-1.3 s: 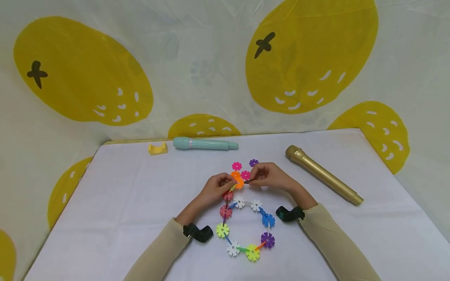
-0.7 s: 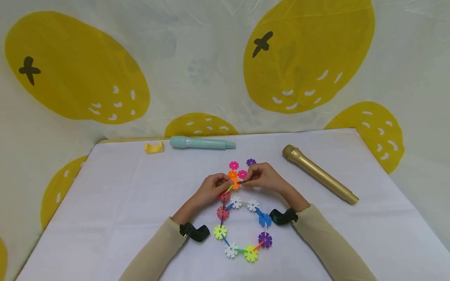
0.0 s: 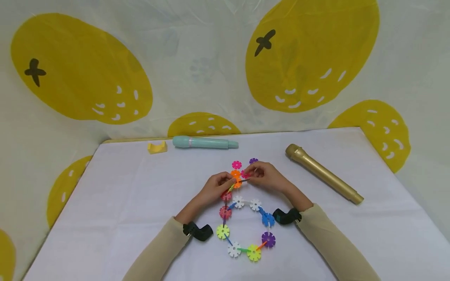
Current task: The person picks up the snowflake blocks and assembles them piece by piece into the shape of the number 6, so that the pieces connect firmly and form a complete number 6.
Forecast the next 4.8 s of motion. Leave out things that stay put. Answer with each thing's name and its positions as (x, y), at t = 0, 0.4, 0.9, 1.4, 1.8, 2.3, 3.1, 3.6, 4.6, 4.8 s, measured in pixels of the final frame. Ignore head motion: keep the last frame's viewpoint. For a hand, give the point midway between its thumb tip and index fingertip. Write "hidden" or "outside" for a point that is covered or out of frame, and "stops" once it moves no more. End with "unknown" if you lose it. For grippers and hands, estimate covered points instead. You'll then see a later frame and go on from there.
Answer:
right hand: (250, 178) (252, 175) (253, 176) (254, 173) (255, 172) (253, 175) (251, 177) (256, 172) (258, 164) (260, 166)

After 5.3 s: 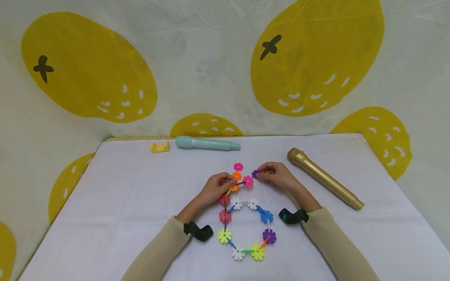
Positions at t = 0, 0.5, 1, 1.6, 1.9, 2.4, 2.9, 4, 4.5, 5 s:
pink snowflake block: (247, 181) (247, 179) (246, 178) (245, 179) (243, 182) (240, 185) (241, 187) stops
purple snowflake block: (256, 174) (256, 178) (254, 180) (253, 180) (251, 183) (248, 185) (248, 187) stops
right hand: (262, 174) (263, 179) (262, 181) (261, 183) (258, 186) (256, 188) (254, 189) (245, 180) (242, 177) (248, 180)

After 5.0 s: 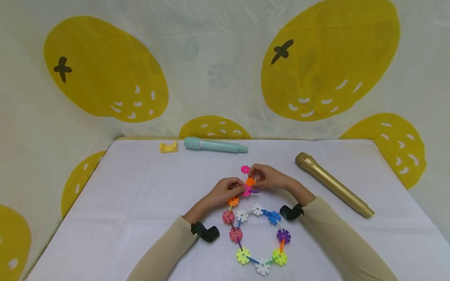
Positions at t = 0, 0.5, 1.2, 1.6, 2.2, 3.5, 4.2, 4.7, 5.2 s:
orange snowflake block: (250, 182) (258, 186) (263, 189) (263, 189) (260, 190) stops
pink snowflake block: (245, 169) (245, 169) (245, 169) (245, 169) (245, 169) (245, 169) (248, 170) (254, 175) (263, 182)
right hand: (256, 183) (261, 185) (267, 187) (267, 187) (265, 189) (253, 171) (253, 170) (261, 175) (270, 183)

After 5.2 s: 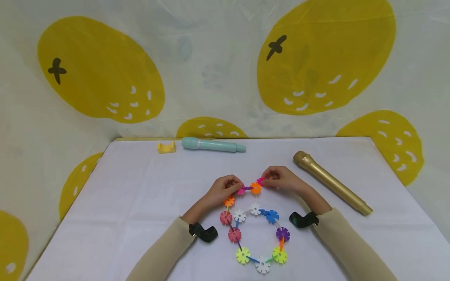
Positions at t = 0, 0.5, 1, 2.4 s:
multicolored snowflake block chain: (256, 227) (256, 227) (256, 226) (257, 201)
pink snowflake block: (241, 190) (241, 189) (241, 189) (255, 168)
purple snowflake block: (248, 188) (248, 187) (248, 187) (262, 170)
orange snowflake block: (256, 188) (255, 188) (255, 188) (268, 172)
pink snowflake block: (261, 181) (265, 186) (265, 186) (276, 174)
right hand: (268, 182) (271, 188) (270, 189) (282, 175)

